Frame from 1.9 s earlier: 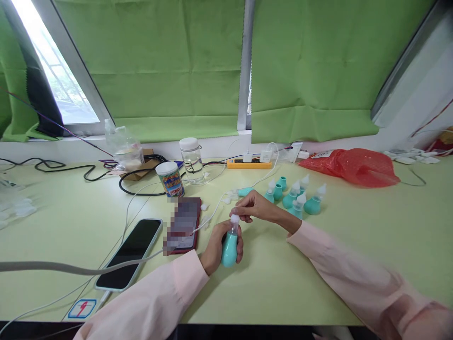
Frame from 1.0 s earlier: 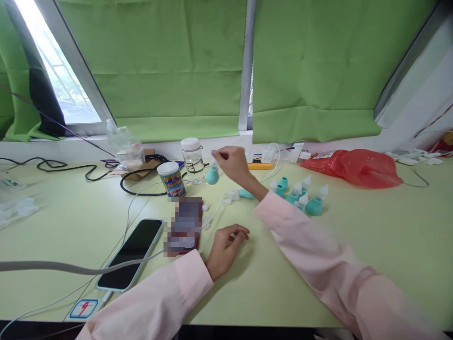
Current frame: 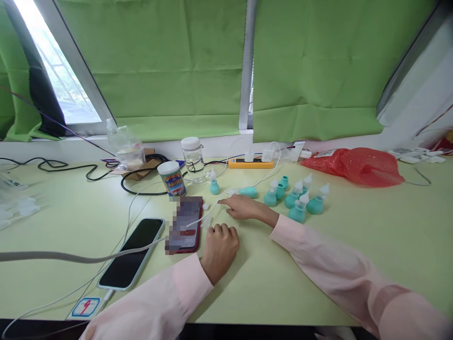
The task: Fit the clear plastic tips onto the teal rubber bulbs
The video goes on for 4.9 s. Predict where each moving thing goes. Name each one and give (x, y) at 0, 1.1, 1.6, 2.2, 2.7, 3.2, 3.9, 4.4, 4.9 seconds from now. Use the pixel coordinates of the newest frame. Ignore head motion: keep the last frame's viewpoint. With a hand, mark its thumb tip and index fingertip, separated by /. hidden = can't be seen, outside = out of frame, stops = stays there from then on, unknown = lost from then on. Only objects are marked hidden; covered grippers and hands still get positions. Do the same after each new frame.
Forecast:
clear plastic collar: (207, 223) (206, 223) (224, 227) (248, 232) (248, 233) (248, 235) (250, 231) stops
left hand: (227, 237)/(229, 238) (225, 242)/(230, 244) (235, 234)/(238, 224) (246, 234)/(244, 229) (247, 233)/(245, 230) (246, 234)/(245, 231) (248, 233)/(248, 228) (247, 234)/(252, 227) (250, 236)/(252, 232)
right hand: (230, 211)/(218, 204) (207, 229)/(207, 229) (238, 229)/(236, 228) (251, 230)/(244, 229) (250, 230)/(245, 228) (249, 232)/(245, 230) (251, 230)/(244, 232) (251, 228)/(246, 231) (249, 231)/(250, 236)

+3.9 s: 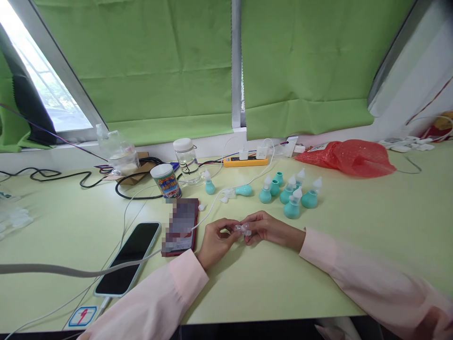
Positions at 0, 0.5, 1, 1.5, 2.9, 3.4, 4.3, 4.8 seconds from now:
teal rubber bulb: (274, 188) (274, 188) (274, 188) (274, 188) (275, 187) (257, 177) (250, 234) (241, 236)
clear plastic collar: (244, 230) (245, 228) (246, 230) (243, 234) (236, 228) (229, 221) (233, 234) (229, 233)
left hand: (243, 231)/(243, 226) (242, 232)/(246, 225) (244, 234)/(246, 230) (246, 237)/(247, 228) (243, 234)/(239, 226) (231, 217)/(231, 215) (233, 220)/(232, 230) (227, 220)/(221, 231)
right hand: (245, 229)/(239, 230) (245, 226)/(240, 229) (243, 229)/(245, 234) (244, 232)/(241, 236) (276, 187)/(269, 181) (265, 178)/(258, 172) (243, 239)/(242, 230) (235, 240)/(235, 232)

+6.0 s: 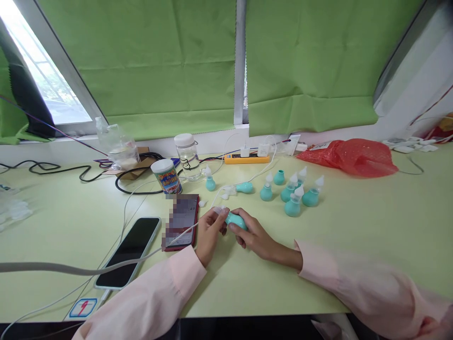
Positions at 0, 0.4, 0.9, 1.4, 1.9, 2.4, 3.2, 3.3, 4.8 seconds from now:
teal rubber bulb: (236, 222) (229, 232) (227, 234) (226, 228) (226, 233) (223, 233) (221, 232) stops
clear plastic collar: (222, 213) (230, 218) (227, 220) (224, 212) (232, 215) (231, 215) (230, 218) (230, 218) (227, 216)
left hand: (228, 210)/(228, 218) (236, 220)/(239, 224) (232, 225)/(235, 228) (229, 216)/(230, 212) (235, 220)/(234, 221) (234, 219)/(234, 219) (234, 218)/(238, 222) (234, 219)/(238, 221) (227, 218)/(232, 210)
right hand: (230, 225)/(227, 222) (239, 183)/(237, 180) (245, 188)/(241, 183) (228, 197)/(223, 190) (221, 201)/(218, 195) (216, 203)/(211, 201) (236, 210)/(239, 210) (234, 211)/(238, 211) (223, 193)/(239, 204)

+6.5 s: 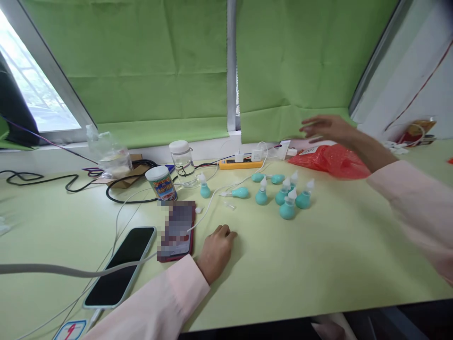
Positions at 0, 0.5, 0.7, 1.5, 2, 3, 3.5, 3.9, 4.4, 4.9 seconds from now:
teal rubber bulb: (277, 178) (290, 173) (293, 171) (251, 237) stops
clear plastic collar: (230, 206) (230, 206) (230, 206) (230, 206) (232, 205) (227, 214) (227, 215) (226, 216) (225, 218) (225, 221)
left hand: (229, 237)/(237, 238) (228, 239)/(238, 238) (229, 235)/(237, 235) (221, 232)/(227, 231) (227, 221)/(226, 218) (226, 220)/(225, 216) (226, 220)/(226, 216) (226, 219)/(223, 210) (228, 219)/(231, 222) (236, 226)/(230, 219)

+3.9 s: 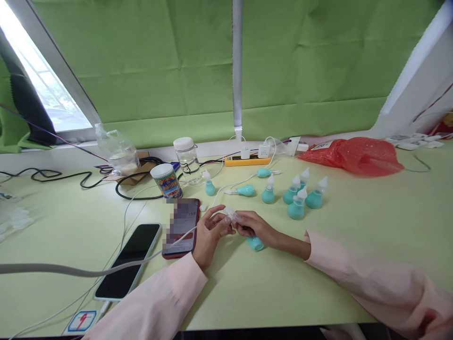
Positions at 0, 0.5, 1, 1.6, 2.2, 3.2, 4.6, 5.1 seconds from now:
teal rubber bulb: (256, 243) (256, 243) (256, 237) (253, 232) (239, 240) (231, 226) (224, 236) (228, 242)
clear plastic collar: (230, 215) (229, 218) (229, 221) (232, 234) (228, 237) (217, 218) (236, 226) (238, 233)
left hand: (230, 219)/(227, 209) (232, 219)/(235, 222) (240, 226)/(234, 219) (231, 224)/(234, 234) (223, 218)/(227, 234) (227, 219)/(229, 218) (240, 232)/(242, 224) (245, 237)/(246, 233)
right hand: (235, 216)/(239, 228) (234, 216)/(236, 231) (244, 225)/(253, 222) (254, 240)/(248, 231) (248, 240)/(235, 235) (225, 220)/(226, 204) (246, 226)/(240, 221) (249, 233)/(237, 229)

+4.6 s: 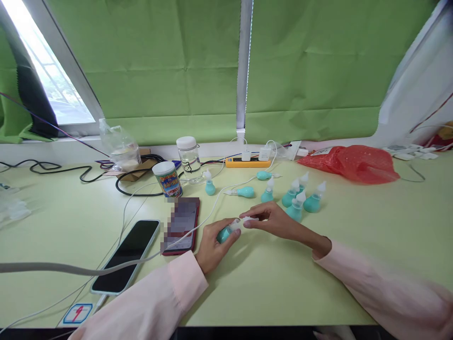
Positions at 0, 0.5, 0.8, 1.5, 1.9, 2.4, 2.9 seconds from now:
teal rubber bulb: (224, 234) (228, 240) (227, 240) (223, 254) (225, 239) (221, 236) (250, 191)
clear plastic collar: (235, 226) (237, 233) (236, 231) (236, 237) (234, 230) (231, 226) hidden
clear plastic pointed tip: (247, 221) (245, 228) (243, 227) (241, 228) (240, 224) (235, 220) hidden
left hand: (240, 231)/(241, 224) (244, 237)/(245, 233) (242, 235)/(243, 232) (237, 233)/(245, 244) (245, 235)/(246, 238) (237, 230)/(238, 235) (233, 229)/(234, 218)
right hand: (246, 225)/(239, 221) (248, 232)/(236, 229) (245, 224)/(240, 231) (241, 223)/(243, 239) (242, 221)/(248, 239) (235, 219)/(224, 221) (240, 185)/(237, 187)

